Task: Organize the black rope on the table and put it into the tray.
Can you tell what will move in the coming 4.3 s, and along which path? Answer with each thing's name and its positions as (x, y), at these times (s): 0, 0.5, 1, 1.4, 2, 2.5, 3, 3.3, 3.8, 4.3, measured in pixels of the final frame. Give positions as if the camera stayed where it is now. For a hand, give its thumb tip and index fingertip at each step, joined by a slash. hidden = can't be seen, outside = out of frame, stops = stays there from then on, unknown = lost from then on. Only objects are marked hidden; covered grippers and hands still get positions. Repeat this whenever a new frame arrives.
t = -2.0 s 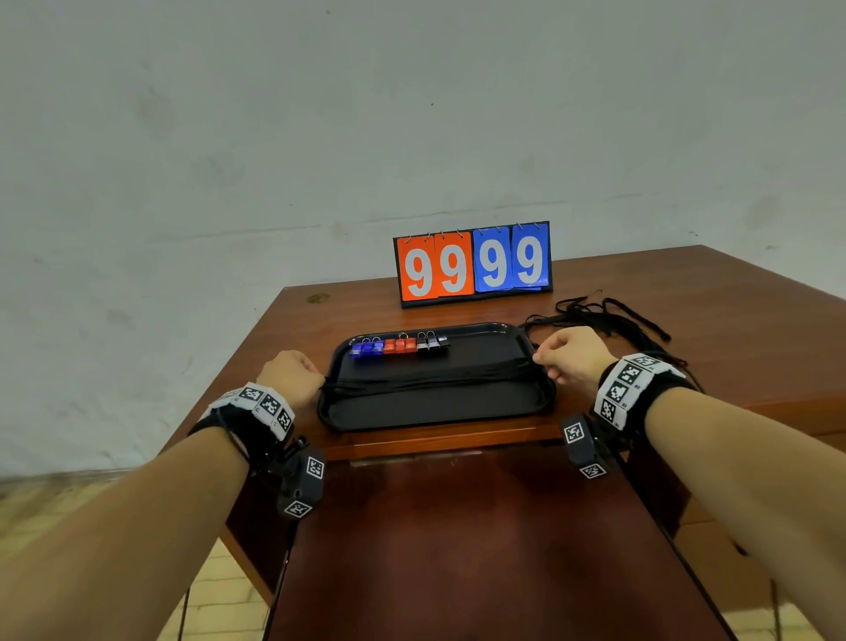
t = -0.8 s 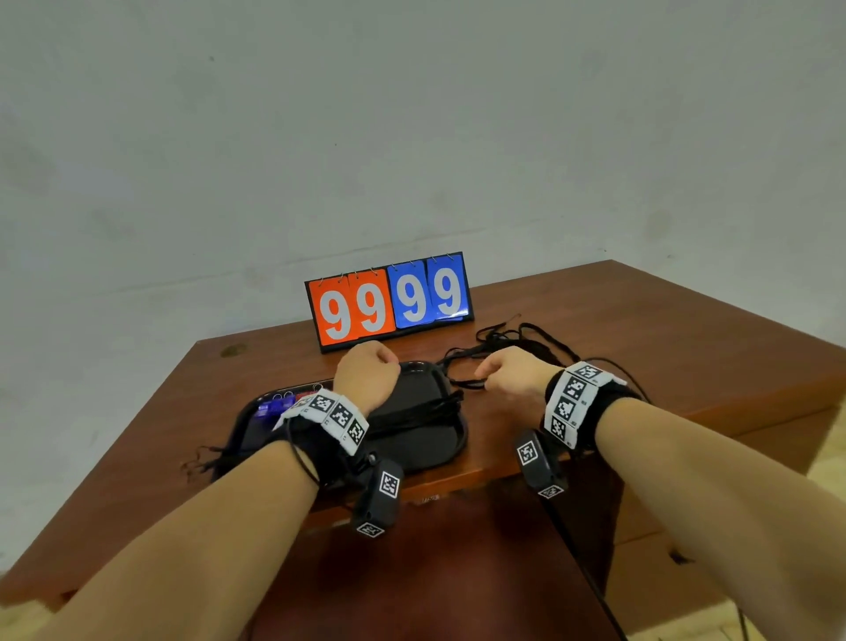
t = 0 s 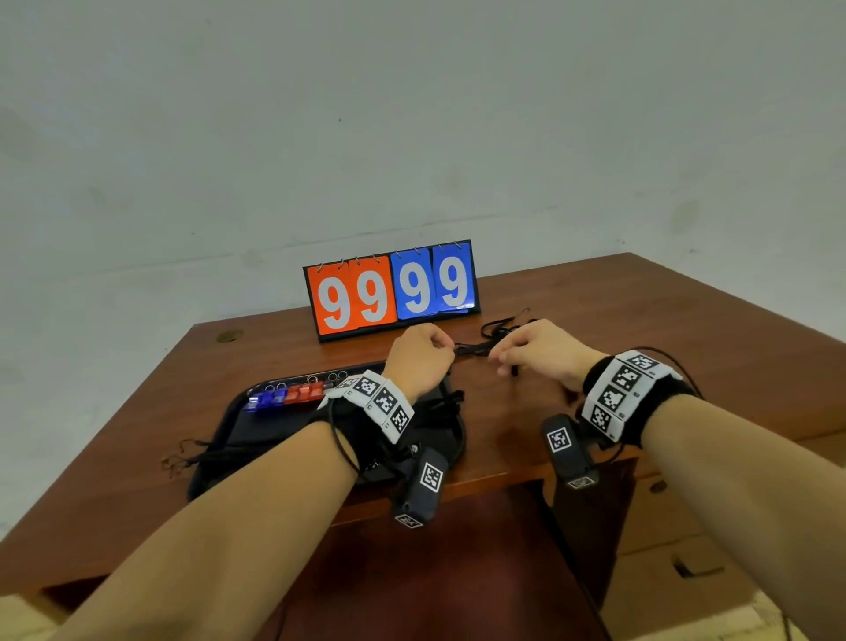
black rope: (476, 349) (555, 345) (577, 349) (499, 311) (406, 327) (385, 346) (367, 399) (335, 336) (300, 379) (317, 423)
left hand: (447, 348)/(456, 346) (541, 328)/(538, 316) (568, 325)/(566, 328) (469, 301)/(474, 306) (319, 321)/(326, 321) (265, 346)/(272, 343) (337, 326)/(339, 325) (309, 315)/(311, 317) (181, 387)/(180, 389) (181, 435)/(183, 437)
right hand: (503, 355)/(493, 362) (579, 335)/(561, 329) (592, 329)/(571, 320) (519, 312)/(514, 311) (475, 334)/(471, 335) (489, 345)/(491, 360) (393, 358)/(389, 335) (344, 344)/(338, 342) (406, 365)/(403, 368) (446, 390)/(439, 401)

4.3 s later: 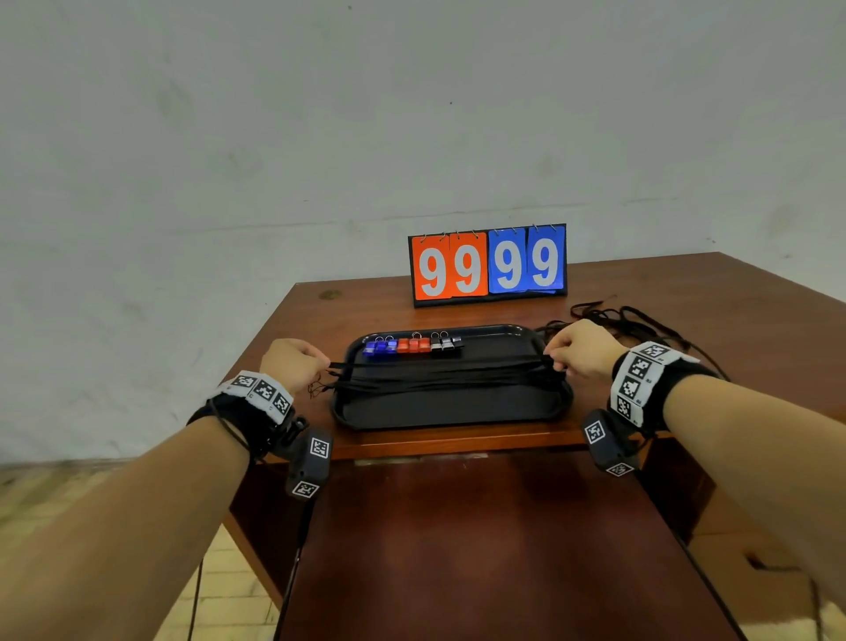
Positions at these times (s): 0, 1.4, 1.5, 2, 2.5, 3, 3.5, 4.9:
black rope: hidden hidden hidden (546, 329) (546, 330) (601, 330) (658, 303) (591, 270)
left hand: (326, 362)/(328, 364) (485, 321)/(487, 322) (510, 319)/(512, 319) (535, 312)/(539, 311) (538, 315)/(542, 314) (577, 312)/(579, 305) (658, 273)/(640, 259) (486, 254)/(497, 253)
right hand: (555, 352)/(548, 361) (615, 331)/(607, 323) (622, 334)/(611, 324) (571, 344)/(548, 337) (576, 355)/(556, 345) (597, 319)/(595, 315) (656, 280)/(645, 259) (690, 286)/(681, 292)

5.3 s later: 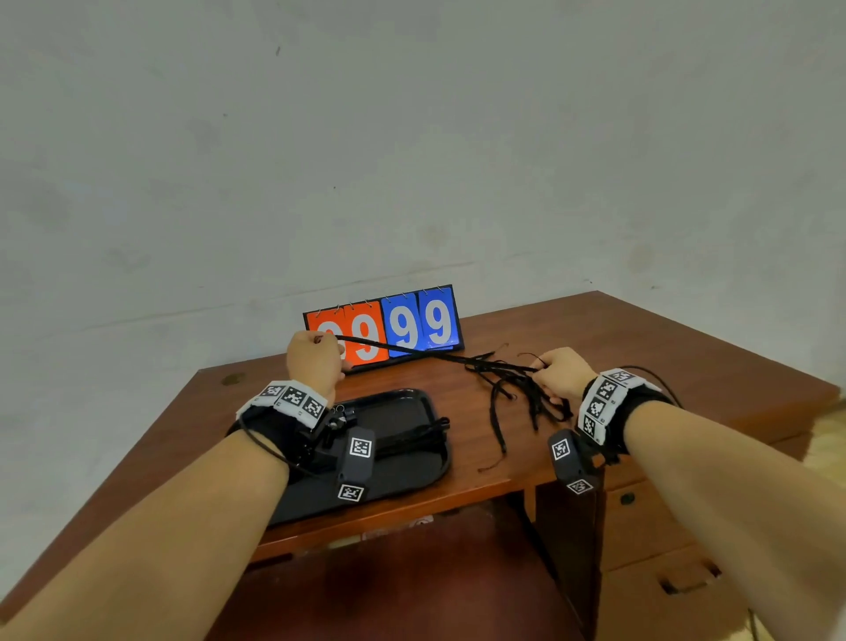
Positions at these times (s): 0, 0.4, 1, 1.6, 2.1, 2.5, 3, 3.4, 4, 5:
black rope: (426, 354) (416, 367) (411, 373) (352, 351) (327, 421) (327, 459) (328, 458) (330, 458) hidden hidden
left hand: (325, 338)/(330, 334) (322, 326)/(328, 324) (395, 320)/(398, 321) (272, 351)/(275, 351) (207, 441)/(210, 442) (202, 466)/(206, 475) (206, 468)/(206, 478) (211, 477)/(207, 480) (287, 430)/(282, 430) (466, 421)/(466, 420)
right hand: (540, 377)/(530, 380) (547, 382)/(535, 389) (432, 364)/(428, 332) (422, 352)/(413, 355) (434, 397)/(428, 400) (436, 419)/(434, 422) (437, 415)/(430, 418) (438, 420)/(429, 423) (464, 392)/(455, 388) (517, 435)/(516, 427)

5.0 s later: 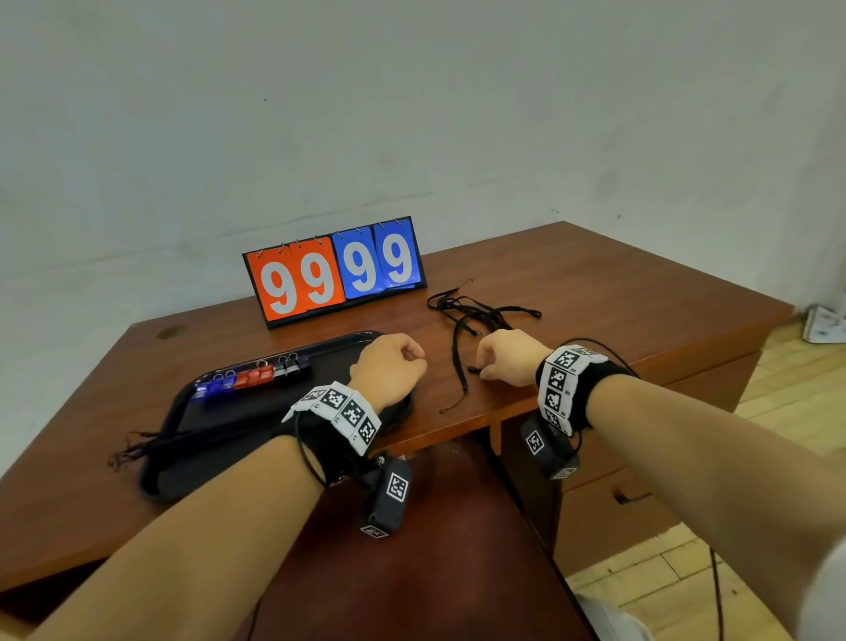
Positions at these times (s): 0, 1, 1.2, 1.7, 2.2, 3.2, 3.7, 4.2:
black rope: (476, 367) (448, 313) (436, 314) (388, 307) (308, 334) (276, 383) (276, 411) (280, 413)
left hand: (427, 361)/(427, 360) (447, 313)/(447, 313) (422, 308)/(425, 309) (299, 312)/(305, 307) (170, 349)/(172, 342) (137, 413)/(140, 415) (137, 442)/(148, 440) (139, 444)/(145, 429)
right hand: (482, 372)/(481, 364) (450, 320)/(444, 308) (443, 314)/(434, 311) (439, 301)/(431, 302) (414, 309)/(411, 311) (398, 352)/(387, 352) (400, 372)/(388, 370) (401, 360)/(393, 363)

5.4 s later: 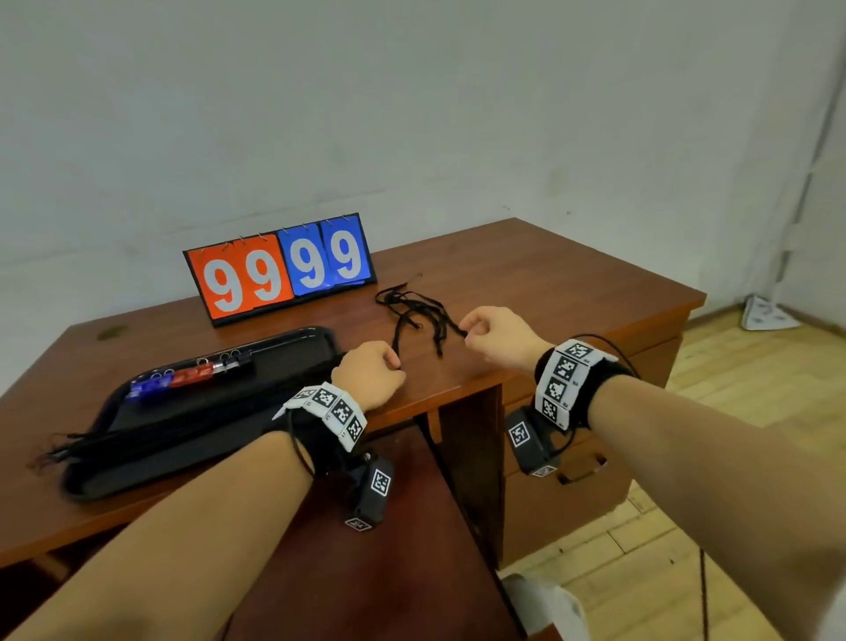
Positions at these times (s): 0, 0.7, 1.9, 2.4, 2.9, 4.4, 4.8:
black rope: (412, 315) (413, 312) (280, 329) (165, 325) (186, 380) (213, 412) (215, 412)
left hand: (405, 372)/(399, 370) (393, 349)/(404, 348) (192, 297)/(201, 287) (35, 341)/(54, 333) (23, 409)/(51, 402) (120, 455)/(128, 429) (108, 445)/(111, 437)
right hand: (472, 337)/(460, 330) (452, 333)/(438, 322) (253, 306)/(244, 315) (240, 315)/(236, 315) (304, 349)/(297, 355) (316, 393)/(303, 366) (329, 379)/(317, 373)

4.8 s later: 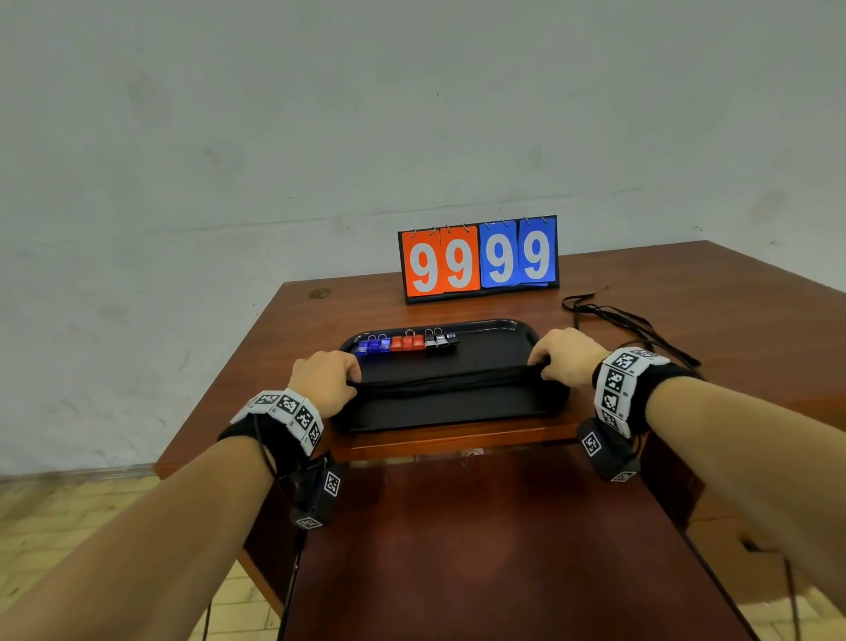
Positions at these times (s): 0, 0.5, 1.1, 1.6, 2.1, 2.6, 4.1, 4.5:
black rope: (443, 381) (489, 378) hidden hidden hidden hidden hidden hidden
black rope: (621, 319) (621, 319) (621, 319) (622, 308) (638, 311) (619, 311) (575, 258) (540, 268)
left hand: (355, 389)/(359, 382) (445, 351)/(444, 341) (575, 348)/(581, 347) (589, 351)/(590, 345) (604, 326)/(606, 331) (605, 271)/(616, 267) (474, 254)/(486, 242) (421, 252)/(435, 250)
right hand: (545, 373)/(529, 365) (599, 350)/(589, 324) (680, 352)/(670, 328) (649, 363)/(637, 345) (658, 364)/(647, 348) (649, 317)/(643, 285) (676, 269)/(655, 266) (649, 274)/(645, 280)

